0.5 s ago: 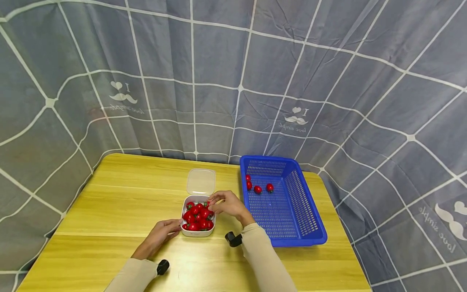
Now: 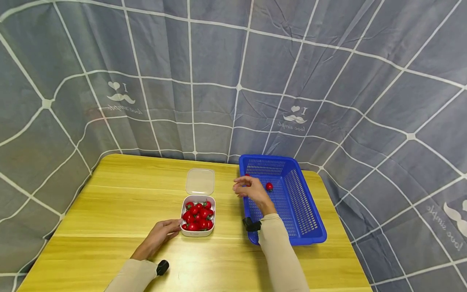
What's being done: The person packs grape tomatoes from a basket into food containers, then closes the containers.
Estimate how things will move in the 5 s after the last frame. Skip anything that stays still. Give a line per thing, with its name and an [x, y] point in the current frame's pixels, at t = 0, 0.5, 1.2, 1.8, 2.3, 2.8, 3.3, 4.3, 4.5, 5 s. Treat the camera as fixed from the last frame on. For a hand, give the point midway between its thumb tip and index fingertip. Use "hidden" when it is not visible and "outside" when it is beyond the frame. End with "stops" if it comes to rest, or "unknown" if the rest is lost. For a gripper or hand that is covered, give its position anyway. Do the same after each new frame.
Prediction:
red grape tomato: [269, 187] hidden hidden [266, 188] [266, 186] [261, 177] [252, 173] [219, 189] [214, 192] [210, 200]
right hand: [232, 186] [255, 177] [267, 183] [264, 190] [264, 187] [260, 177] [250, 175] [216, 190] [211, 194] [206, 201]

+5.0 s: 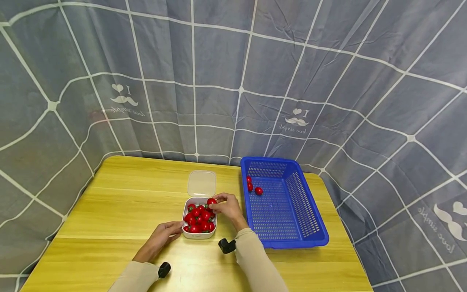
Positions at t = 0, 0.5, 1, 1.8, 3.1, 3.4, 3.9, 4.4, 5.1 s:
red grape tomato: [258, 191] [258, 191] [258, 191] [258, 191] [259, 191] [258, 186] [255, 181] [249, 179] [226, 185]
right hand: [208, 203] [210, 202] [223, 186] [255, 178] [256, 192] [255, 188] [253, 182] [245, 181] [223, 187]

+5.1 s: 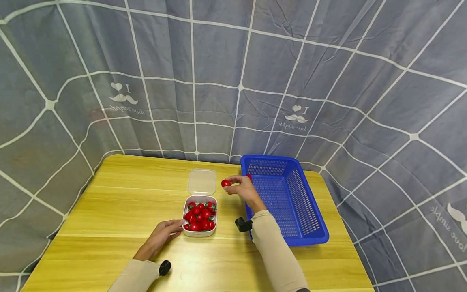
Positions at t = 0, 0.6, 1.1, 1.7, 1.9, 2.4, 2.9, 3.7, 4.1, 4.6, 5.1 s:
red grape tomato: [225, 183] [208, 195] [202, 202] stops
red grape tomato: [250, 185] [250, 185] [250, 185] [250, 185] [250, 185] [250, 185] [250, 185] [251, 187] [253, 183] [256, 173] [248, 174]
right hand: [222, 185] [204, 197] [200, 199] [216, 182] [226, 176] [250, 173] [252, 182] [247, 190] [249, 184] [252, 174] [244, 173]

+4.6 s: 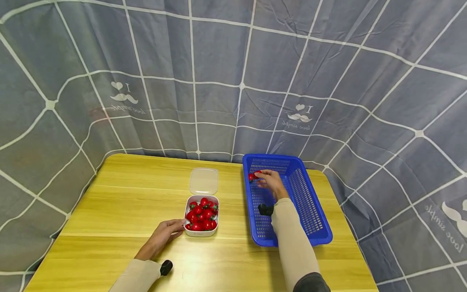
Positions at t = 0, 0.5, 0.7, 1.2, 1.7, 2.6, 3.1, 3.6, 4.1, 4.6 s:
red grape tomato: [258, 174] [249, 175] [241, 179] [222, 189] [208, 204] [206, 210] hidden hidden hidden hidden
right hand: [254, 174] [245, 174] [237, 176] [219, 187] [204, 205] [202, 210] [219, 188] [243, 173] [251, 173] [252, 178]

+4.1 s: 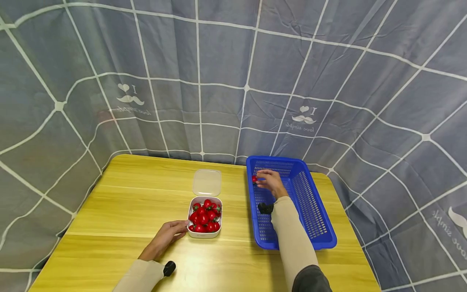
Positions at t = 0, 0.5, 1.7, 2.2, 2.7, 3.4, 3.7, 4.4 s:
red grape tomato: [255, 178] [255, 178] [257, 179] [259, 173] [252, 172] [230, 181] [220, 189] [205, 201]
right hand: [255, 174] [256, 180] [252, 181] [255, 174] [248, 173] [224, 182] [213, 190] [198, 203]

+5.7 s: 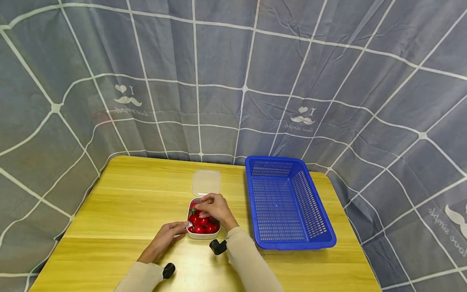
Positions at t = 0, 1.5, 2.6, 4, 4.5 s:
translucent plastic container lid: [207, 183] [207, 183] [207, 184] [206, 174] [205, 192]
left hand: [185, 224] [188, 184] [190, 186] [188, 174] [188, 193]
right hand: [195, 204] [218, 183] [216, 186] [220, 177] [220, 195]

